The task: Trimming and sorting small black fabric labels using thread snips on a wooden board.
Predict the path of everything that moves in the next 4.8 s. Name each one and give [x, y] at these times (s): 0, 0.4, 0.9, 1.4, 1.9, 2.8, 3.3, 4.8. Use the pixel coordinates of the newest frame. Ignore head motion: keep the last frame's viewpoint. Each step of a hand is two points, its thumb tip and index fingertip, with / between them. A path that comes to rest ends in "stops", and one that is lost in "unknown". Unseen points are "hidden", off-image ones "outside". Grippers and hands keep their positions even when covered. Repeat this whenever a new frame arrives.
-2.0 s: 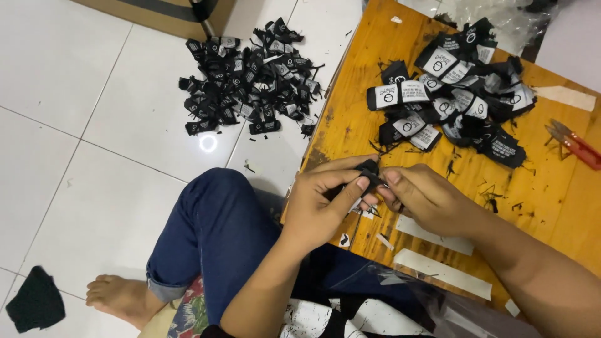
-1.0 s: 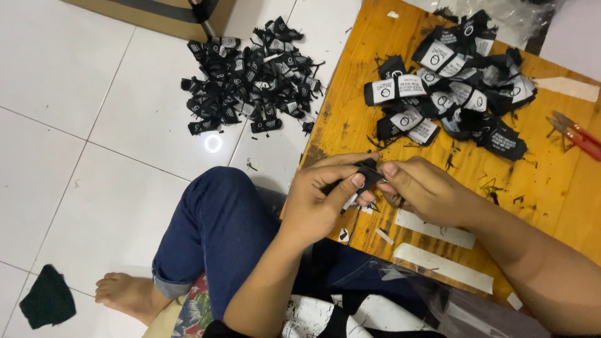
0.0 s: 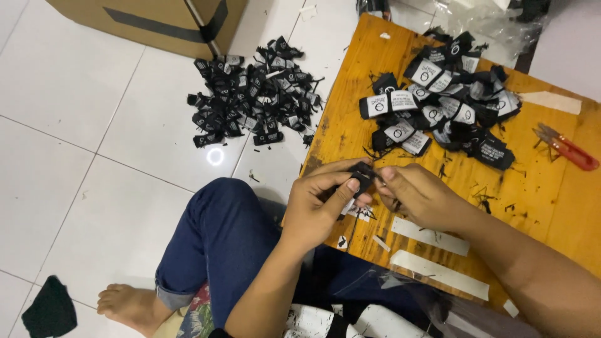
black and white fabric label: [360, 180] [361, 185] [358, 177] [364, 182] [363, 192] [348, 181] stops
black metal thread snips: [384, 183] [409, 174] [414, 181] [414, 179] [417, 189] [378, 183] stops
left hand: [354, 180]/[364, 179] [354, 180]/[372, 174] [359, 181]/[346, 147] [365, 186]/[356, 170] [371, 195]/[371, 186] [356, 183]/[360, 178] [358, 183]/[361, 182] [361, 184]/[364, 182]
right hand: [390, 163]/[397, 203] [371, 188]/[374, 171] [375, 192]/[382, 180] [376, 179]/[383, 176] [376, 189]/[379, 185] [389, 167]/[386, 207] [381, 169]/[392, 210] [382, 172]/[394, 213]

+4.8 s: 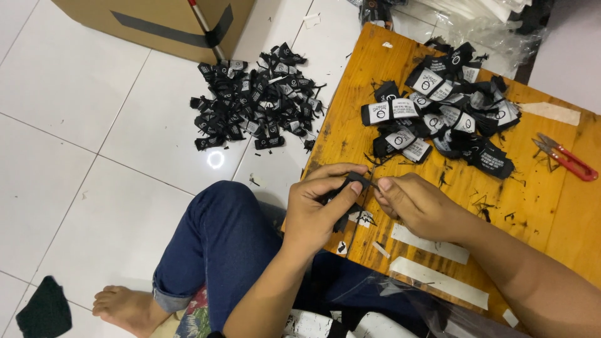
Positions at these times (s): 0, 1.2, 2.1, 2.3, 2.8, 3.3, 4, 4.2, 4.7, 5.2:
black and white fabric label: [350, 185] [355, 186] [357, 188] [358, 188] [359, 186] [359, 185] [357, 183] [358, 184] [360, 185] [363, 189]
black metal thread snips: [378, 188] [380, 190] [380, 191] [381, 190] [381, 189] [411, 170] [410, 175] [411, 173] [406, 181] [416, 168]
left hand: [362, 188]/[365, 185] [367, 190]/[370, 189] [370, 193]/[372, 189] [371, 193]/[373, 190] [373, 191]/[374, 189] [361, 179]/[370, 172] [356, 183]/[346, 146] [360, 185]/[348, 148] [361, 184]/[348, 164] [365, 195]/[368, 198]
right hand: [384, 176]/[395, 217] [382, 173]/[395, 216] [383, 172]/[393, 216] [383, 173]/[393, 216] [381, 172]/[393, 214] [377, 183]/[381, 170] [373, 190]/[378, 177] [373, 186]/[378, 175] [369, 187]/[371, 181] [386, 174]/[379, 167]

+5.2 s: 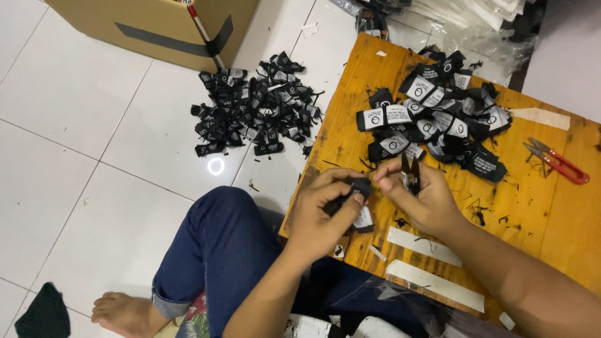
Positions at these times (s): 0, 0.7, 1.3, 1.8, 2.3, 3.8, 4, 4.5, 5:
black metal thread snips: [411, 176] [375, 192] stops
right hand: [383, 182]/[376, 174] [380, 178]/[387, 216] [379, 180]/[395, 218] stops

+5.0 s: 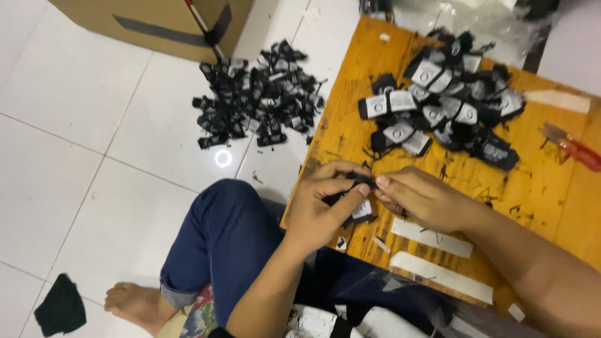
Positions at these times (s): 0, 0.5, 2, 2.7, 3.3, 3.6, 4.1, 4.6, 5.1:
black and white fabric label: [360, 189] [360, 192] [360, 185] [369, 193] [373, 201] [375, 205] [373, 203] [366, 201] [365, 203]
black metal thread snips: [379, 186] [379, 189] [405, 198] [411, 171] [415, 177] [410, 179] [416, 163] [413, 173] [419, 165]
left hand: [366, 191]/[372, 193] [368, 192]/[373, 194] [351, 185]/[353, 149] [366, 191]/[350, 177] [371, 194]/[366, 183] [374, 198]/[371, 188] [373, 195]/[369, 186] [371, 193]/[368, 187] [371, 195]/[366, 191]
right hand: [383, 177]/[401, 213] [381, 176]/[404, 213] [370, 200]/[368, 197] [375, 179]/[379, 172] [374, 195]/[379, 177] [374, 190]/[375, 182] [390, 160]/[381, 165] [375, 187]/[376, 179] [379, 173]/[378, 176]

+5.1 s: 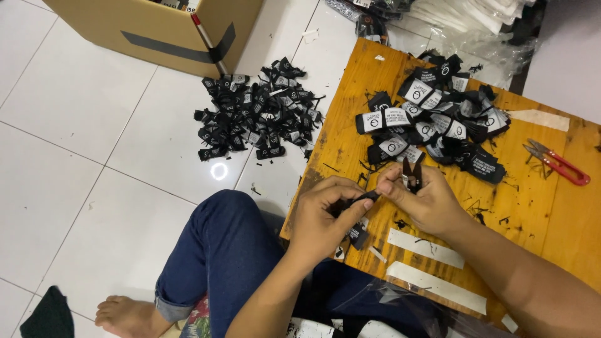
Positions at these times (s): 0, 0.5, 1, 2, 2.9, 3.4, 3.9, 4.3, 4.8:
black and white fabric label: [362, 210] [355, 208] [349, 207] [350, 208] [348, 207] [348, 207] [350, 208] stops
black metal thread snips: [412, 176] [416, 171] [379, 192] stops
left hand: [367, 203]/[363, 200] [361, 194]/[359, 193] [358, 194]/[357, 192] [356, 192]/[353, 189] [353, 189]/[352, 188] [355, 190]/[354, 189] [355, 192]/[353, 190] stops
right hand: [375, 182]/[375, 185] [423, 156]/[403, 180] [406, 170]/[391, 199] [384, 181]/[393, 216] stops

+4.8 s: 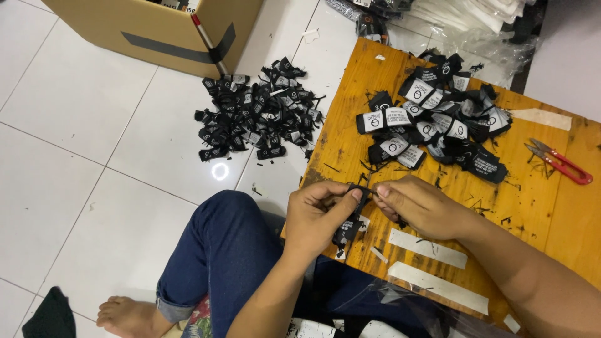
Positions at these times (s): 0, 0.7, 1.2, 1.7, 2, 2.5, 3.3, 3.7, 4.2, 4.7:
black and white fabric label: [352, 210] [356, 212] [358, 212] [357, 210] [360, 206] [367, 198] [370, 207] [371, 208] [371, 212] [365, 201]
black metal thread snips: [377, 193] [380, 196] [380, 196] [388, 181] [404, 189] [408, 172] [409, 182] [413, 172] [406, 176] [415, 167]
left hand: [357, 195]/[354, 194] [360, 199]/[357, 197] [363, 200]/[358, 197] [363, 198]/[359, 194] [348, 188]/[361, 187] [361, 201]/[346, 161] [371, 204]/[366, 197] [372, 205]/[367, 200] [371, 206]/[367, 202] [363, 198]/[359, 196]
right hand: [381, 180]/[394, 216] [381, 181]/[397, 217] [381, 181]/[397, 217] [390, 174]/[380, 199] [370, 206]/[374, 193] [375, 195]/[381, 180] [371, 201]/[375, 189] [380, 181]/[381, 175] [374, 190]/[373, 183] [386, 173]/[384, 167]

